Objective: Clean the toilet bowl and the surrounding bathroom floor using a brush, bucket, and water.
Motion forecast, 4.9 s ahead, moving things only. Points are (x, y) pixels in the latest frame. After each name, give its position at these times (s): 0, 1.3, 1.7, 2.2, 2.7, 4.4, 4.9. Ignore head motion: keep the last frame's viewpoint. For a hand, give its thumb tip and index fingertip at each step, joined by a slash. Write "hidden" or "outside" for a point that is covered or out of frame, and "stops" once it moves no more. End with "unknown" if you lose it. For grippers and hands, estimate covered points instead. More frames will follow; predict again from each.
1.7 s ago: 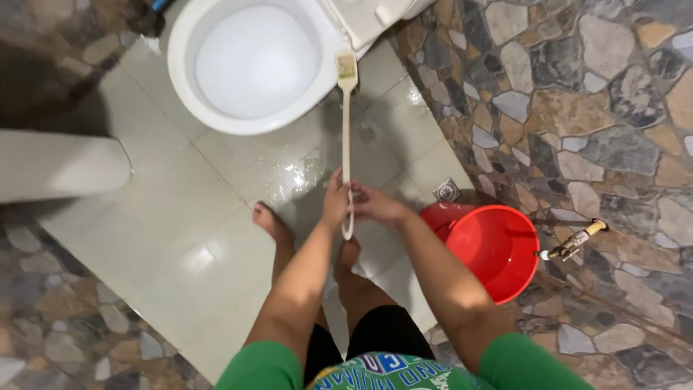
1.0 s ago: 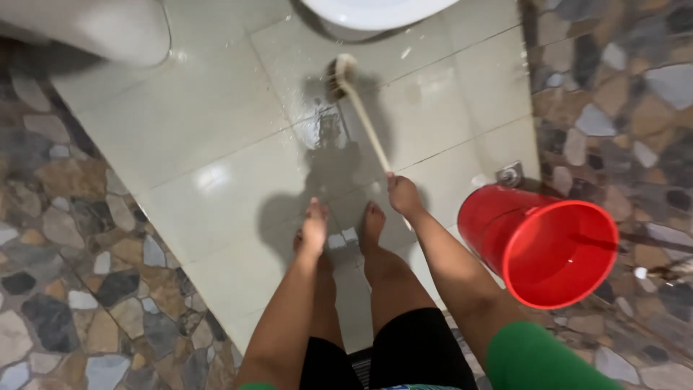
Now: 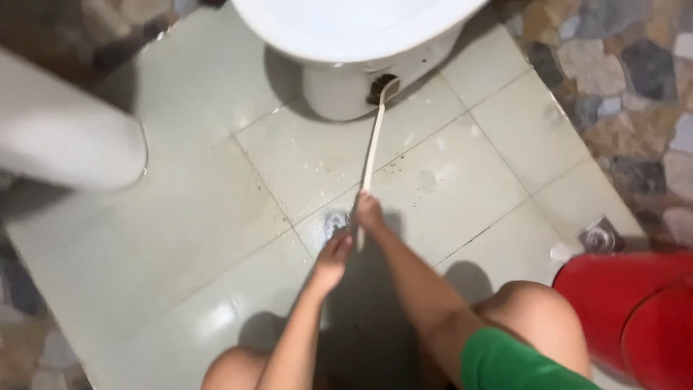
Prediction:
cream long-handled toilet brush: (371, 154) (386, 138) (408, 131) (368, 159) (440, 159) (476, 104) (497, 90)
left hand: (346, 237)/(348, 230) (357, 249)/(350, 240) (360, 251)/(352, 241) (359, 251)/(351, 240) (373, 252)/(364, 242) (360, 278)/(354, 264) (343, 273)/(337, 261)
right hand: (363, 185)/(356, 196) (374, 167)/(375, 180) (397, 167)/(398, 177) (387, 171)/(391, 178) (457, 203)/(470, 210) (502, 101)/(509, 75) (538, 92)/(556, 72)

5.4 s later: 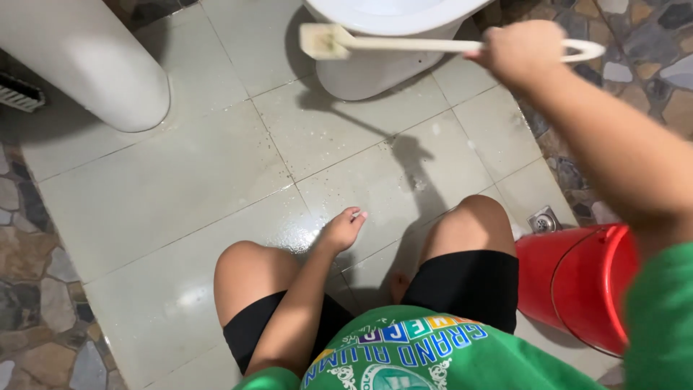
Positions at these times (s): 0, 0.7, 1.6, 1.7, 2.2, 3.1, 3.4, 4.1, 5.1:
cream long-handled toilet brush: (444, 46) (480, 69) (453, 86) (404, 70) (474, 104) (398, 86) (390, 105) (399, 114) (430, 73)
left hand: (364, 214)/(356, 209) (359, 213)/(351, 209) (359, 213)/(352, 209) (360, 215)/(353, 210) (361, 230)/(354, 225) (352, 218)/(346, 213) (348, 209)/(341, 201) (346, 202)/(343, 195) (333, 202)/(329, 199)
right hand: (479, 62)/(513, 59) (491, 79)/(521, 81) (461, 98)/(480, 103) (435, 91)/(456, 96) (480, 116)/(498, 123) (412, 95)/(431, 98) (405, 110)/(421, 112) (396, 130)/(396, 141) (411, 96)/(406, 110)

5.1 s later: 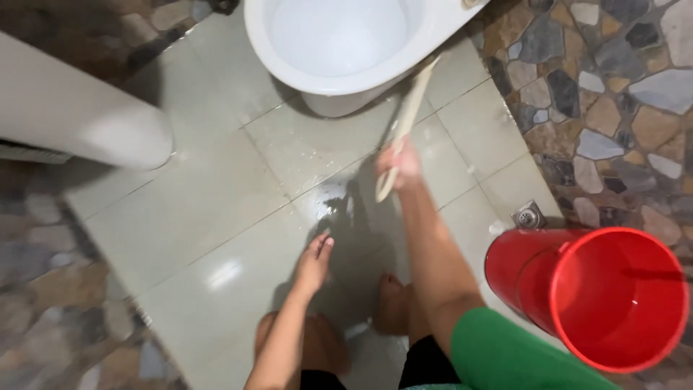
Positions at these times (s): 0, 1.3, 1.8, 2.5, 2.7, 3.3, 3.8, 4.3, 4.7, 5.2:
cream long-handled toilet brush: (408, 117) (344, 31) outside (384, 49) (378, 48) (383, 40) (386, 33) (383, 114) (391, 124) (257, 68)
left hand: (330, 240)/(327, 234) (273, 210)/(273, 207) (284, 168)/(285, 171) (302, 130)/(296, 136) (300, 134)/(292, 138) (306, 134)/(298, 137) (306, 142)/(297, 143) (307, 144)/(300, 144) (285, 155)/(280, 152) outside
right hand: (393, 137)/(388, 153) (375, 34)/(390, 35) outside (405, 88)/(413, 102) (410, 89)/(420, 107) (404, 84)/(414, 99) (404, 70)/(412, 95) (419, 150)/(429, 167) (418, 170)/(421, 181) (288, 98)/(296, 125)

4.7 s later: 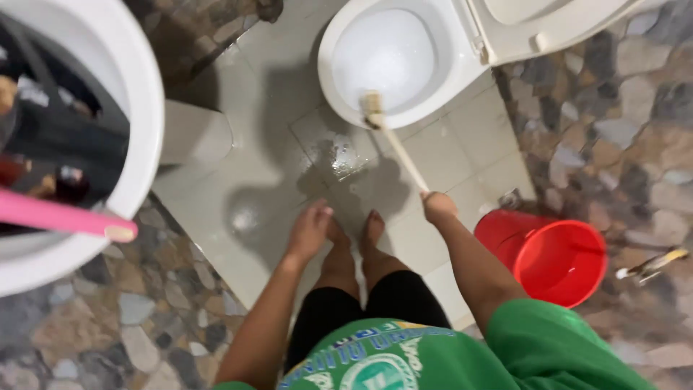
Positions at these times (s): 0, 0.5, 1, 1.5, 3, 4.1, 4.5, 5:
cream long-handled toilet brush: (402, 155) (305, 143) (335, 153) (445, 241) (410, 267) (416, 262) (416, 265) (437, 266)
pink plastic water dipper: (43, 214) (43, 214) outside (500, 193) (621, 357) (621, 357) (562, 281) (549, 273)
metal faucet handle: (650, 272) (650, 272) (650, 272) (650, 272) (584, 283) (624, 310) stops
left hand: (329, 212)/(323, 203) (83, 147)/(21, 154) (47, 89)/(4, 78) (414, 205)/(417, 200) (527, 245)/(522, 241) (548, 234)/(539, 250) (477, 235)/(480, 217) (477, 229)/(470, 229)
right hand: (423, 195)/(425, 201) (328, 166)/(334, 185) (343, 172)/(345, 190) (434, 253)/(426, 268) (407, 272)/(394, 280) (408, 267)/(394, 274) (417, 266)/(403, 273) (432, 272)/(421, 277)

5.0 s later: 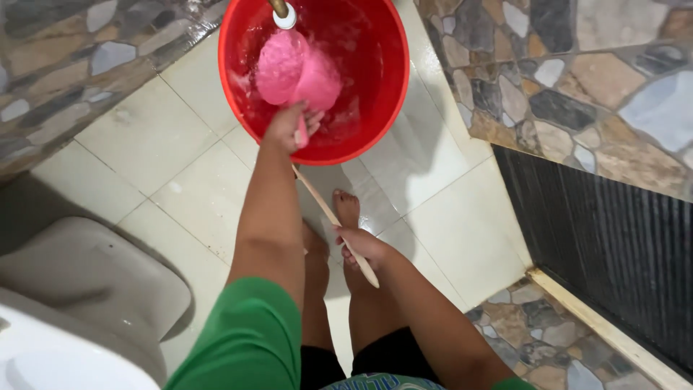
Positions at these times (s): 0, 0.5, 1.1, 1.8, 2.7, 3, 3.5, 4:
cream long-handled toilet brush: (328, 212) (334, 199) (308, 214) (303, 201) (325, 199) (313, 205) (320, 198) (321, 222)
pink plastic water dipper: (296, 76) (249, 170) (185, 274) (157, 295) (198, 218) (287, 80) (324, 97) (199, 269)
left hand: (302, 98)/(307, 103) (290, 197)/(285, 184) (260, 260)/(249, 257) (255, 272)/(245, 257) (276, 238)/(277, 227) (305, 117)/(301, 98) (337, 130)/(333, 128) (293, 265)/(294, 247)
right hand: (333, 227)/(338, 242) (337, 198)/(341, 217) (321, 204)/(321, 232) (310, 194)/(313, 216) (319, 204)/(324, 207) (320, 223)/(330, 217) (327, 221)/(329, 215) (318, 233)/(326, 240)

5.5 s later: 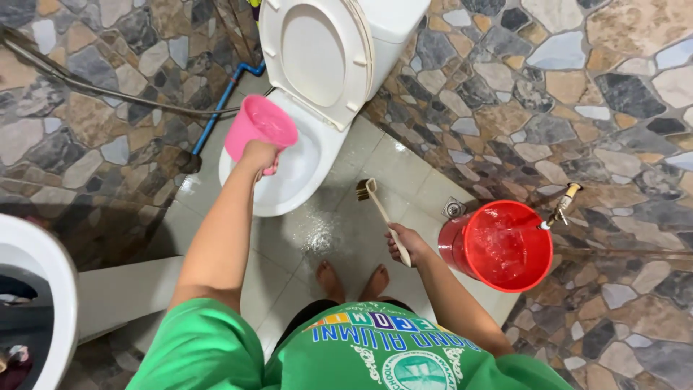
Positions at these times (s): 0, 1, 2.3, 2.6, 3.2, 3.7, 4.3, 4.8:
cream long-handled toilet brush: (386, 217) (366, 52) (375, 74) (322, 35) (323, 47) (306, 75) (315, 112) (349, 155)
pink plastic water dipper: (261, 130) (232, 136) (254, 154) (259, 158) (254, 167) (247, 182) (249, 175) (270, 20)
left hand: (276, 147)/(277, 152) (244, 157)/(244, 156) (262, 187)/(263, 188) (262, 187)/(265, 193) (263, 198)/(265, 199) (255, 211)/(258, 211) (259, 193)/(264, 200) (279, 65)/(282, 71)
right hand: (388, 223)/(386, 235) (398, 105)/(394, 81) (401, 116)/(399, 94) (364, 78)/(361, 61) (359, 82)/(359, 72) (335, 109)/(334, 96) (338, 138)/(341, 131) (367, 187)/(368, 180)

